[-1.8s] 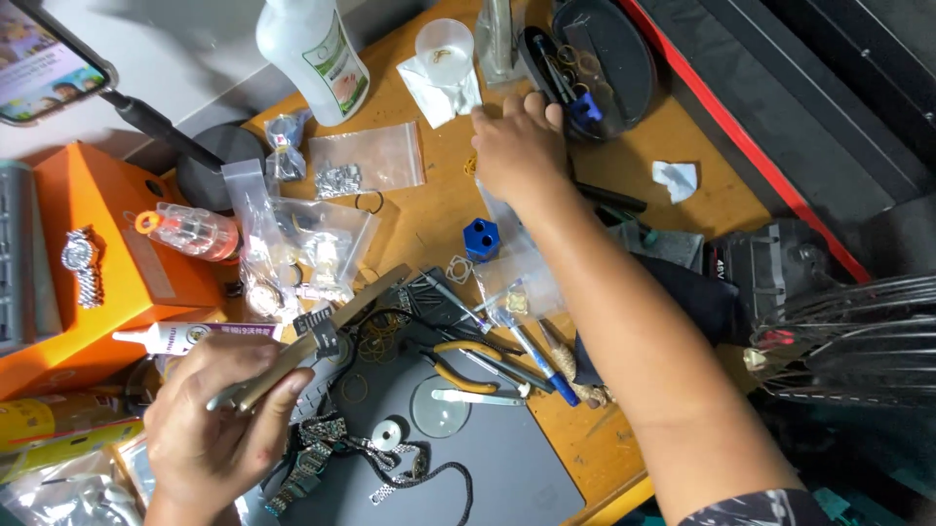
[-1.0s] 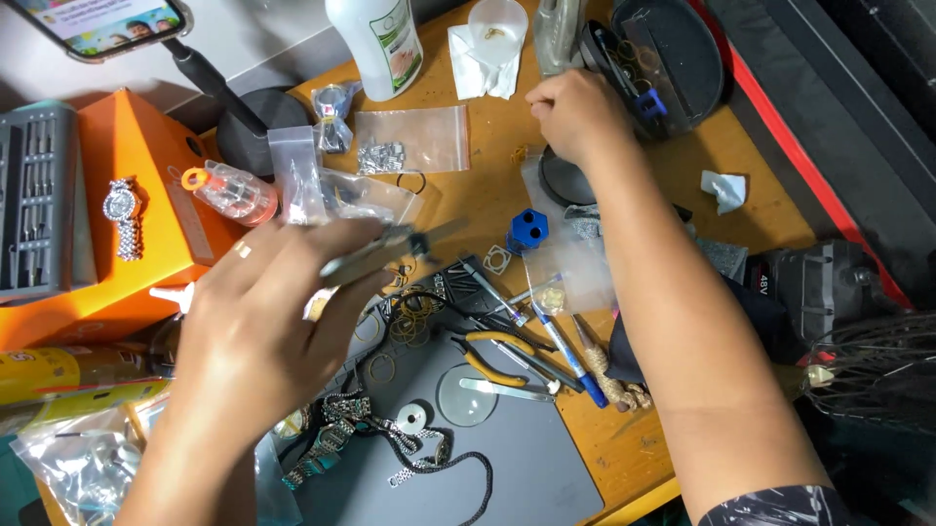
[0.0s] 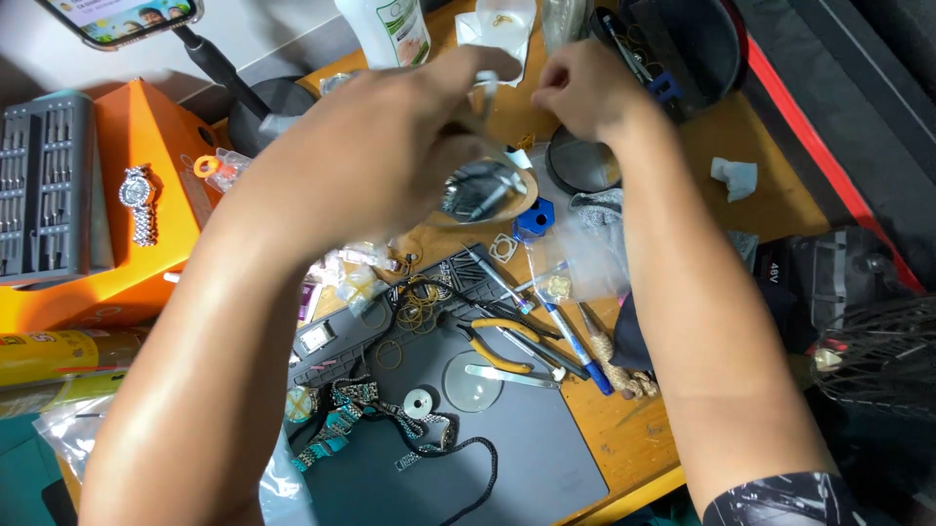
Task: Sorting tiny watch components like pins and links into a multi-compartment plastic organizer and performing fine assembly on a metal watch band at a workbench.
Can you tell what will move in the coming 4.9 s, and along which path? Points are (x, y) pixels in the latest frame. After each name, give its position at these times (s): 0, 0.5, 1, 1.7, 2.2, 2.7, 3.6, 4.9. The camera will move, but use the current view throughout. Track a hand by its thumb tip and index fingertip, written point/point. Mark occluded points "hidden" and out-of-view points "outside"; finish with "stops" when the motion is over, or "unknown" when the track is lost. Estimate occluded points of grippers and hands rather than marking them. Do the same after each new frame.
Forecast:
round wooden-framed mirror: (480, 175) (520, 112) (541, 144) (541, 144) hidden hidden hidden hidden
silver metal link-band wristwatch: (328, 437) (328, 437) (328, 437) (328, 437) (318, 429) (289, 460) outside (325, 510)
left hand: (478, 144)/(490, 98) (596, 85)/(634, 46) (338, 286)/(368, 265) (266, 507)/(251, 489) (300, 463)/(287, 457) (278, 503)/(280, 489) outside/(186, 525) outside
right hand: (534, 90)/(542, 100) (671, 152)/(690, 147) (556, 378)/(573, 379) (345, 465)/(345, 437) (368, 423)/(366, 416) (375, 404)/(370, 402) (317, 502)/(306, 464) outside/(301, 509)

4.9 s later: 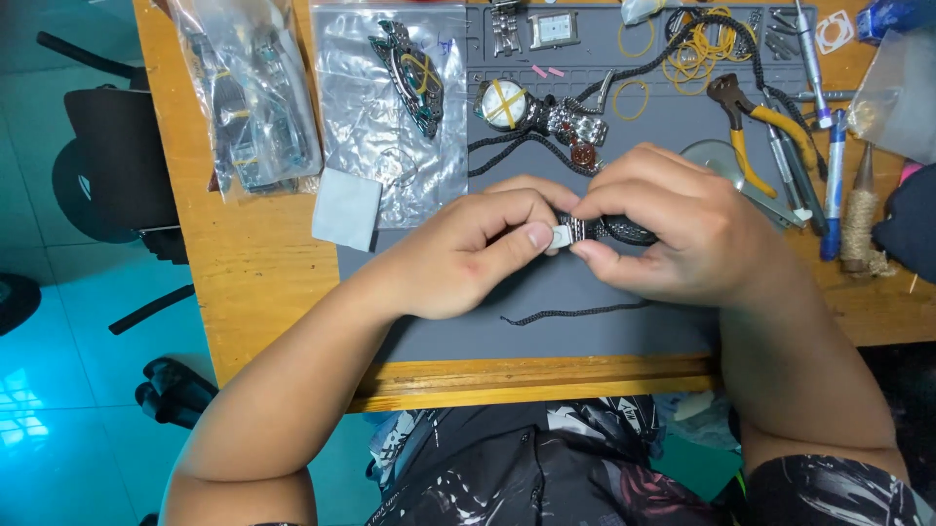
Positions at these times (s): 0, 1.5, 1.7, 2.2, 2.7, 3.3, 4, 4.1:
silver metal link-band wristwatch: (588, 229) (570, 197) (565, 197) (565, 213) (566, 228) (567, 228) (558, 209) (550, 213)
left hand: (545, 230)/(538, 257) (550, 205)/(563, 203) (551, 212)/(563, 209) (546, 223)/(567, 222) (548, 231)/(566, 242) (546, 230)/(561, 242) (532, 178)/(543, 188) (527, 184)/(541, 154)
right hand: (577, 243)/(581, 212) (580, 198)/(602, 164) (575, 202)/(596, 172) (578, 226)/(576, 182) (572, 251)/(561, 190) (572, 246)/(565, 204) (605, 214)/(607, 169) (586, 203)/(584, 192)

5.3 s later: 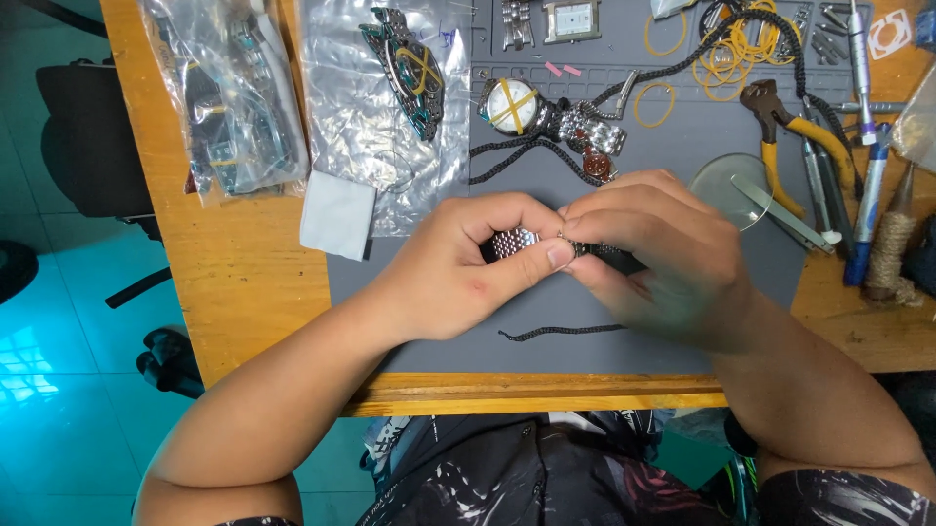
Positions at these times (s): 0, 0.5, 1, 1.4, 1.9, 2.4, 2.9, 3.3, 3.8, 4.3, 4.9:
silver metal link-band wristwatch: (553, 245) (548, 234) (552, 239) (551, 239) (552, 243) (551, 243) (545, 253) (544, 253) (549, 219) (544, 191) (547, 202)
left hand: (565, 249)/(569, 253) (538, 235)/(563, 166) (537, 244)/(567, 175) (537, 244)/(567, 175) (538, 251)/(577, 200) (544, 264)/(561, 239) (551, 255)/(555, 281) (551, 251)/(543, 282) (529, 220)/(536, 238) (520, 198)/(539, 221) (528, 208)/(534, 231)
right hand: (570, 249)/(574, 231) (565, 258)/(565, 229) (572, 260)/(576, 227) (571, 259)/(576, 227) (572, 264)/(577, 232) (562, 258)/(574, 235) (557, 273)/(560, 244) (550, 279)/(560, 243) (579, 256)/(602, 227) (561, 257)/(545, 225) (576, 257)/(581, 216)

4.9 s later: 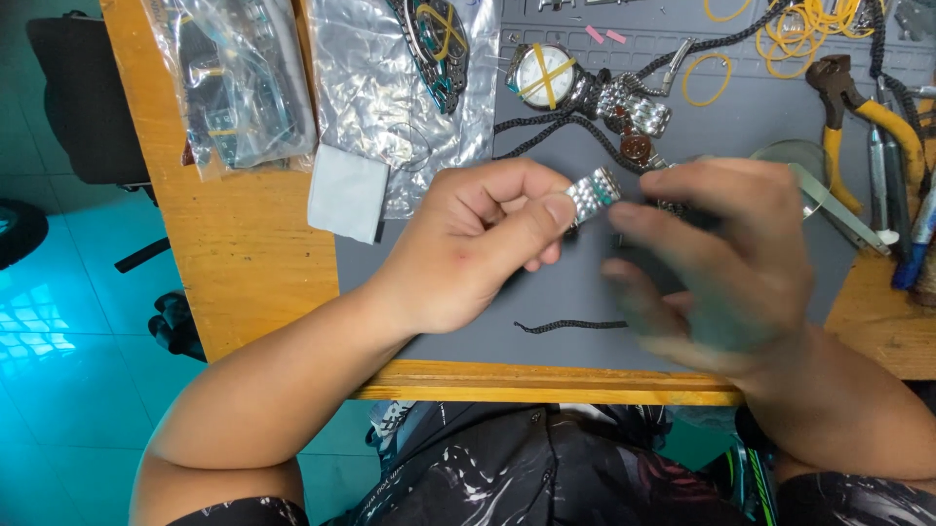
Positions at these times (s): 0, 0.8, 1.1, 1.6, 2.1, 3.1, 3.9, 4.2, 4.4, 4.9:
silver metal link-band wristwatch: (588, 197) (590, 239) (592, 236) (589, 231) (590, 231) (593, 231) (590, 226) (589, 228) (582, 229) (576, 243)
left hand: (566, 204)/(570, 229) (587, 238)/(571, 273) (585, 233)/(573, 272) (587, 228)/(574, 266) (586, 229)/(568, 268) (585, 228)/(567, 267) (586, 227)/(585, 260) (586, 229)/(584, 266) (589, 232)/(589, 266) (582, 263)/(619, 224)
right hand: (617, 262)/(626, 215) (600, 256)/(601, 208) (608, 247)/(601, 205) (600, 239)/(599, 204) (599, 241)/(598, 206) (595, 241)/(598, 206) (600, 237)/(599, 203) (598, 241)/(601, 206) (596, 244)/(602, 208) (608, 253)/(610, 211)

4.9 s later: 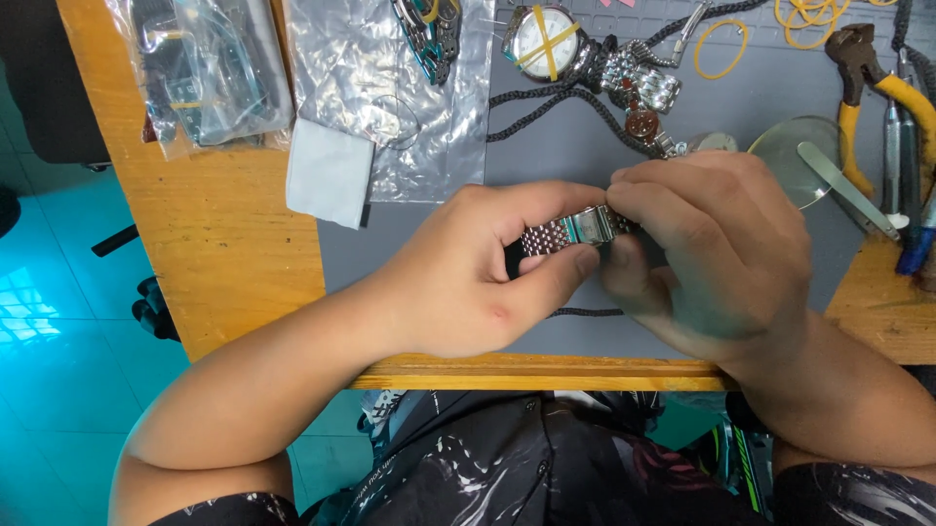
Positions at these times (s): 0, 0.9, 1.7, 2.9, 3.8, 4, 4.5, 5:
silver metal link-band wristwatch: (582, 228) (573, 223) (571, 221) (573, 218) (591, 228) (586, 230) (609, 224) (611, 198)
left hand: (589, 250)/(629, 207) (588, 226)/(620, 225) (585, 226)/(616, 214) (586, 219)/(616, 227) (573, 226)/(596, 246) (570, 239)/(583, 247) (606, 246)/(601, 236) (600, 221)/(583, 226)
right hand: (618, 239)/(619, 193) (600, 231)/(609, 194) (595, 226)/(603, 193) (611, 218)/(601, 193) (607, 248)/(620, 201) (605, 248)/(616, 206) (636, 252)/(638, 207) (632, 242)/(646, 197)

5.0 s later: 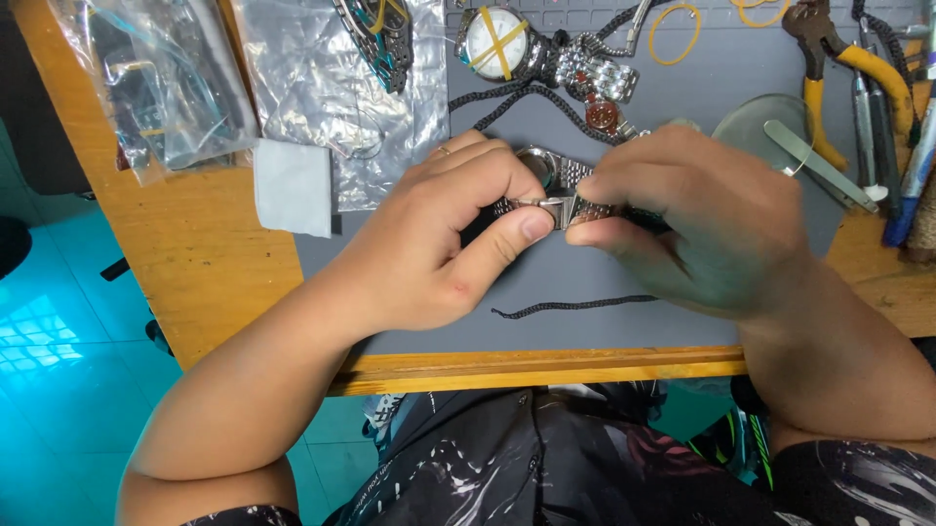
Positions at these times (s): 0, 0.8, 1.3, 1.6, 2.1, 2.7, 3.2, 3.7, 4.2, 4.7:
left hand: (541, 213)/(531, 219) (543, 222)/(524, 231) (544, 221)/(524, 228) (543, 217)/(529, 234) (542, 212)/(527, 234) (539, 220)/(522, 236) (543, 222)/(533, 234) (548, 226)/(554, 228) (554, 235)/(546, 237) (554, 240)/(544, 239)
right hand: (580, 231)/(591, 186) (573, 236)/(584, 204) (572, 239)/(589, 200) (568, 240)/(593, 198) (568, 240)/(590, 198) (564, 238)/(588, 203) (573, 238)/(584, 203) (572, 242)/(585, 208) (562, 239)/(567, 219) (557, 244)/(571, 227)

